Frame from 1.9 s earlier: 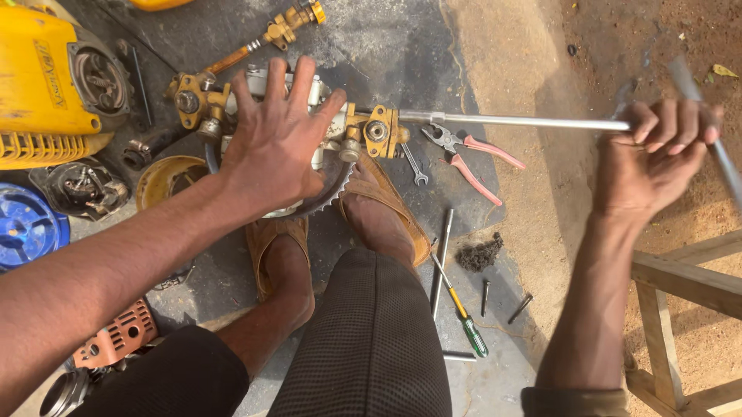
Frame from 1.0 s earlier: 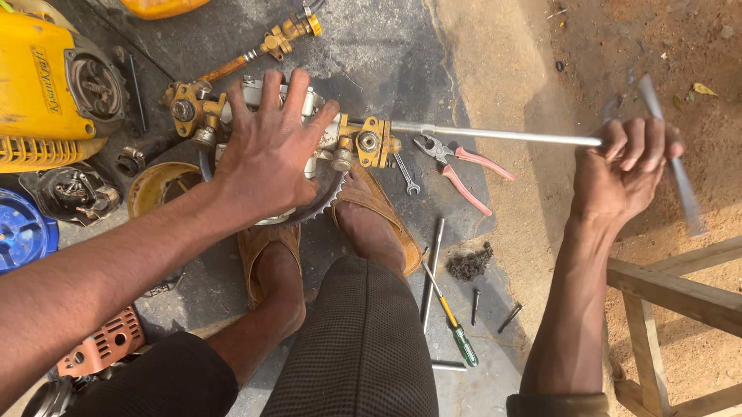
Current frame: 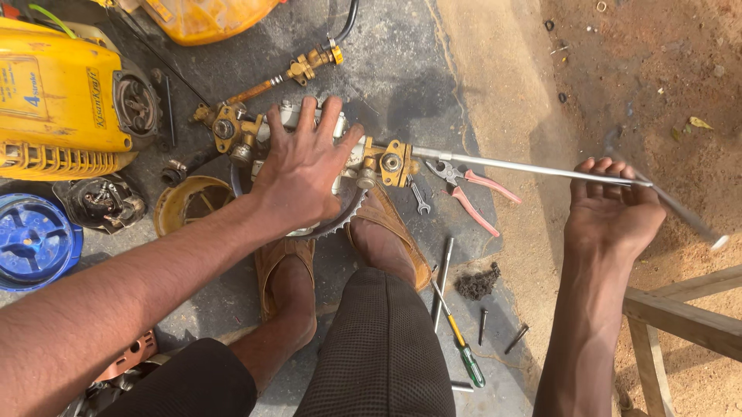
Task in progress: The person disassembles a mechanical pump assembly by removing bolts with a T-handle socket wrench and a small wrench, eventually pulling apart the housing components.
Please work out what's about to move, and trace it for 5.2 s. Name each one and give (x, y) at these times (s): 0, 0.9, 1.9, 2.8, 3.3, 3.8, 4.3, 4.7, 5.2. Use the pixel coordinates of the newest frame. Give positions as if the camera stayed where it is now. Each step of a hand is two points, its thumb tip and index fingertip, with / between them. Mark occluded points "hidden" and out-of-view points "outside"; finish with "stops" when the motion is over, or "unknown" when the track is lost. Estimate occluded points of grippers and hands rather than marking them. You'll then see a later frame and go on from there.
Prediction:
steel T-handle socket wrench: (545, 170) (540, 178) (548, 172) (581, 200) (525, 340) (471, 348) (451, 353) stops
grey metal pump body: (307, 151) (315, 158) (316, 155) (315, 154) (310, 150) (302, 148) (305, 147) (331, 150) (343, 145)
left hand: (323, 192)/(352, 126) (325, 191)/(354, 131) (339, 188)/(362, 123) (332, 181)/(357, 124) (322, 192)/(353, 121) (322, 186)/(350, 123) (336, 189)/(353, 123) (345, 194)/(373, 118) (369, 188)/(389, 123)
right hand: (645, 179)/(632, 169) (665, 174)/(626, 179) (678, 201)/(627, 169) (657, 206)/(659, 220) (553, 287)/(525, 302) (468, 315)/(462, 301) (473, 315)/(499, 305) (485, 303)/(491, 282) (336, 286)/(312, 277)

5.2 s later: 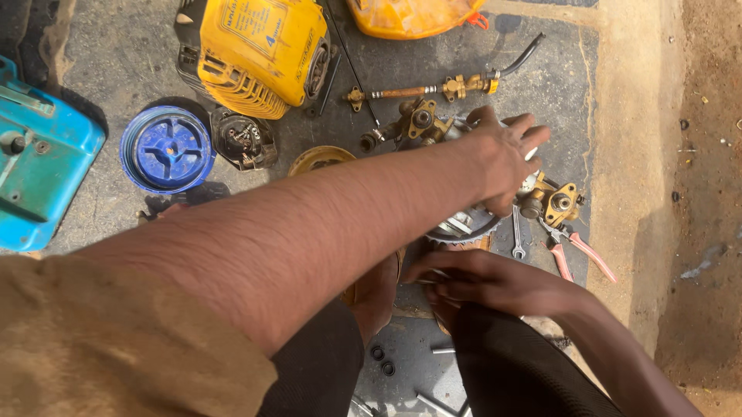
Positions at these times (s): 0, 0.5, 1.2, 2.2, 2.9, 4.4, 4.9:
grey metal pump body: (485, 168) (480, 171) (463, 183) (462, 180) stops
dark steel bolt: (581, 199) (579, 206) (576, 214) (577, 214) (579, 213) hidden hidden
left hand: (499, 215)/(536, 163) (499, 221)/(536, 163) (492, 229)/(516, 171) (501, 225)/(526, 169) stops
right hand: (445, 294)/(417, 277) (441, 285)/(418, 263) (579, 214)/(572, 227) (579, 217)/(572, 225) (589, 215)/(571, 225) (555, 245)/(550, 253) (559, 240)/(543, 265)

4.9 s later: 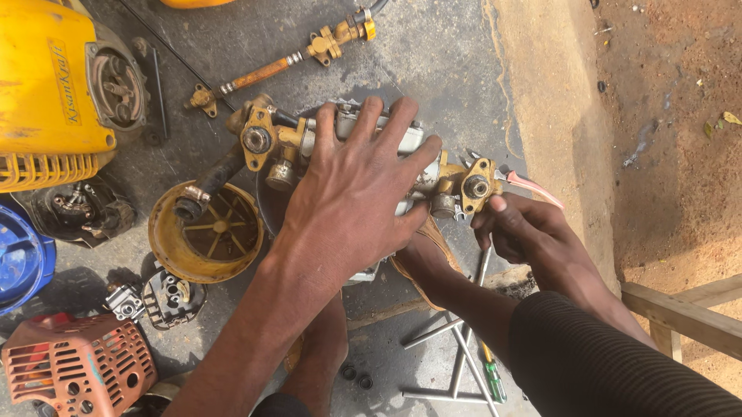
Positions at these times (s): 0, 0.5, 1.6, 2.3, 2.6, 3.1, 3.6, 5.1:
right hand: (492, 206)/(484, 237) (493, 203)/(481, 230) (491, 211)/(496, 216) (495, 198)/(491, 227) (498, 207)/(495, 223) stops

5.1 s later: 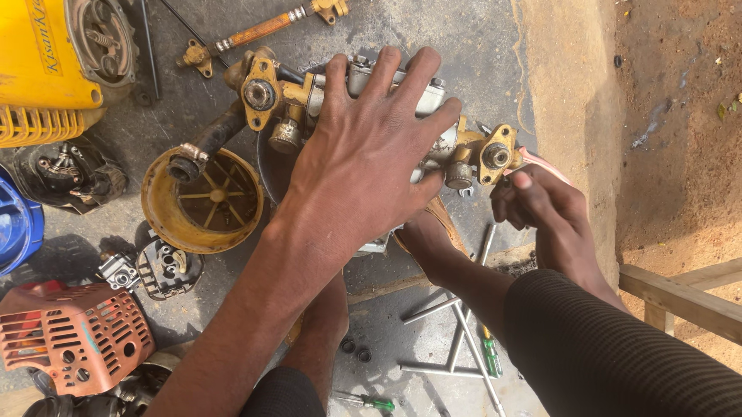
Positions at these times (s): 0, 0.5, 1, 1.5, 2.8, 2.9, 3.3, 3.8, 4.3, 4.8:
long steel bolt: (507, 180) (507, 178) (508, 181) (507, 180) (508, 181) (510, 180) (511, 178) (510, 180) (517, 178) (583, 195)
right hand: (516, 180)/(510, 196) (513, 177)/(509, 196) (512, 187)/(511, 186) (508, 181)/(507, 201) (515, 192)/(511, 193) (520, 188)/(508, 201) (516, 181)/(507, 197) (520, 177)/(508, 194) (533, 187)/(534, 181) (599, 209)/(606, 210)

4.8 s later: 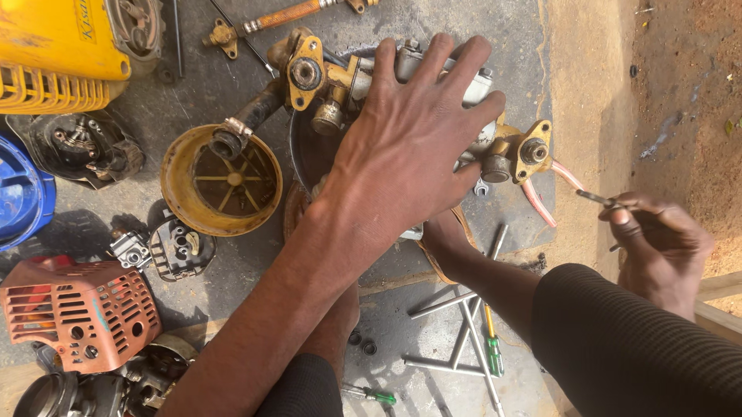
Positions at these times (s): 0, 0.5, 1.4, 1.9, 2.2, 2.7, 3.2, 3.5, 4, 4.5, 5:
grey metal pump body: (415, 123) (417, 126) (417, 126) (417, 126) (417, 126) (404, 127) (403, 125) (400, 126) (385, 134) (385, 136) (398, 167)
black hose with brass end fittings: (330, 58) (330, 58) (330, 58) (330, 58) (330, 58) (330, 58) (330, 58) (330, 58) (327, 61) (328, 64) (413, 39)
brass valve head with oval flange: (524, 152) (524, 152) (524, 152) (524, 152) (517, 156) (498, 163) (496, 162) (516, 155) (509, 156) (505, 169) (511, 217)
long steel bolt: (601, 199) (529, 155) (219, 211) hidden hidden hidden hidden hidden hidden hidden hidden
left hand: (466, 167)/(488, 98) (497, 146)/(536, 95) (225, 219)/(227, 201) (195, 173)/(184, 153) (468, 200)/(462, 30) (413, 167)/(484, 91) (425, 163)/(481, 101) (412, 154)/(481, 93) (411, 192)/(471, 101) (421, 179)/(467, 104) (438, 194)/(466, 159)
right hand: (616, 213)/(624, 214) (565, 178)/(568, 151) (399, 212)/(394, 203) (434, 206)/(438, 152) (492, 193)/(507, 125) (466, 171)/(495, 134) (493, 179)/(493, 124) (510, 196)/(517, 125) (503, 180)/(525, 127) (493, 190)/(490, 128) (489, 84)/(516, 71)

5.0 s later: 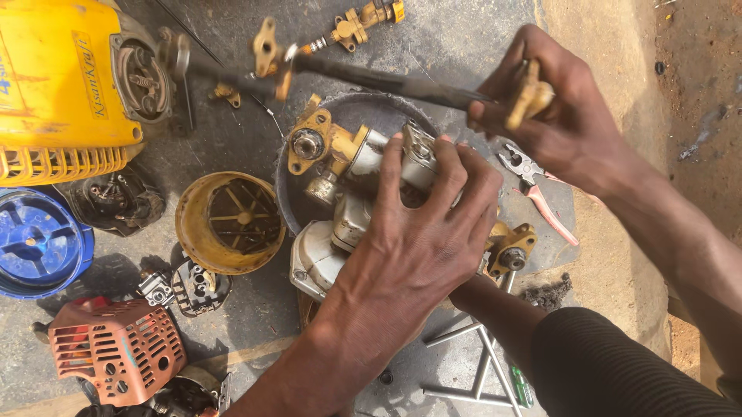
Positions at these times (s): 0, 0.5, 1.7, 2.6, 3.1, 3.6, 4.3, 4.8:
grey metal pump body: (388, 203) (371, 169) (375, 169) (375, 166) (344, 156) (345, 168) (347, 158) (343, 172)
black hose with brass end fittings: (388, 82) (383, 51) (369, 95) stops
brass valve head with oval flange: (507, 249) (507, 249) (476, 176) (537, 190) (536, 199) (502, 128) (498, 133) (493, 138)
left hand: (431, 228)/(456, 192) (391, 208)/(430, 114) (410, 227)/(441, 119) (410, 218)/(437, 108) (373, 202)/(395, 101) (281, 179)/(223, 96) (303, 200)/(291, 107) (282, 214)/(264, 142)
right hand: (476, 113)/(501, 98) (450, 82)/(459, 57) (457, 192)/(486, 154) (486, 223)/(500, 183) (525, 213)/(535, 178) (494, 161)/(484, 98) (396, 292)/(300, 118) (363, 289)/(287, 201)

